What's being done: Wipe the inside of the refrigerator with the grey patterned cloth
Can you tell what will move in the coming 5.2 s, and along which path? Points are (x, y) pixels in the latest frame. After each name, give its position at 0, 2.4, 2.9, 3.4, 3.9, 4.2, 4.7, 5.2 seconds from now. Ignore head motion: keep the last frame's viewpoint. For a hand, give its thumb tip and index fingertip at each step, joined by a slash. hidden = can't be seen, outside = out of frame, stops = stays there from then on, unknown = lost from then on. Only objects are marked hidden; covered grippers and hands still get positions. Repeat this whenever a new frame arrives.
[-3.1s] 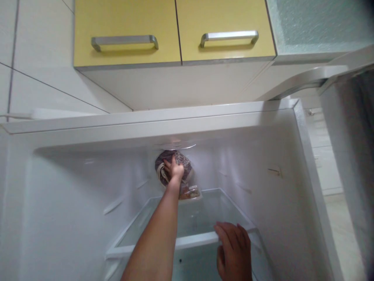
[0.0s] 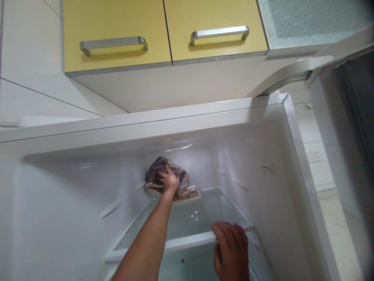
grey patterned cloth: (165, 173) (238, 178) (223, 174) (228, 176) (258, 202) (241, 189) (227, 178) (228, 179)
left hand: (178, 175)/(169, 163) (159, 229)/(166, 216) (139, 255)/(141, 240) (137, 253)/(138, 240) stops
right hand: (221, 242)/(211, 228) (224, 187)/(220, 179) (209, 182)/(210, 177) (220, 189)/(218, 185) (246, 233)/(235, 210) (233, 209)/(230, 204) (216, 193)/(216, 189) (210, 194)/(210, 187)

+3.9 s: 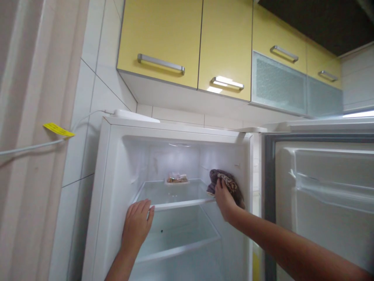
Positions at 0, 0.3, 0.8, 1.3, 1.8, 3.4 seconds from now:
grey patterned cloth: (227, 186) (218, 179) (207, 173) (208, 174) (219, 178) hidden
right hand: (217, 202)/(213, 190) (211, 190)/(209, 188) (198, 182)/(198, 180) (193, 183)/(194, 178) (213, 195)/(210, 189) unknown

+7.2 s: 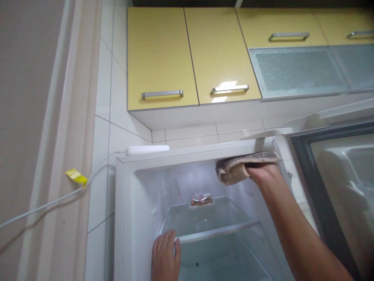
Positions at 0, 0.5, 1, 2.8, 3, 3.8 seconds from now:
grey patterned cloth: (243, 167) (204, 174) (170, 181) hidden hidden (170, 178)
left hand: (177, 243)/(176, 234) (179, 234)/(179, 222) (178, 184)/(179, 180) unknown

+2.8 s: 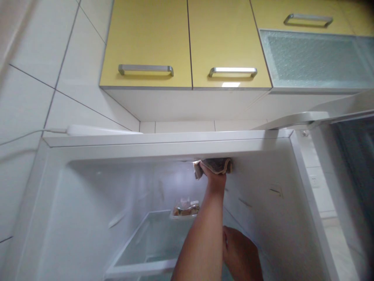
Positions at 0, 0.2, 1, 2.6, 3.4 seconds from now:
grey patterned cloth: hidden hidden (133, 179) (159, 170) (223, 166)
right hand: (225, 233)/(220, 238) (226, 232)/(221, 239) (226, 234)/(226, 245) stops

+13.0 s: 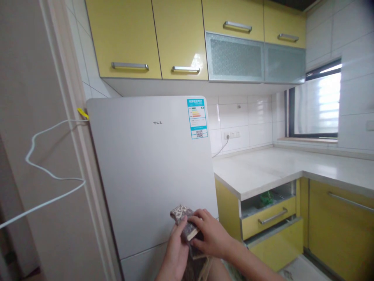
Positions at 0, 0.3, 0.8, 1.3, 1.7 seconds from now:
grey patterned cloth: (188, 230) (193, 237) (204, 235) (195, 222) (206, 227)
left hand: (187, 218)/(190, 213) (195, 228)/(192, 212) (168, 212)/(168, 215) (166, 213)/(163, 213) (169, 210)/(171, 214)
right hand: (195, 245)/(186, 224) (192, 221)/(189, 219) (222, 178)/(225, 186) (225, 178)/(227, 184) (229, 177)/(234, 184)

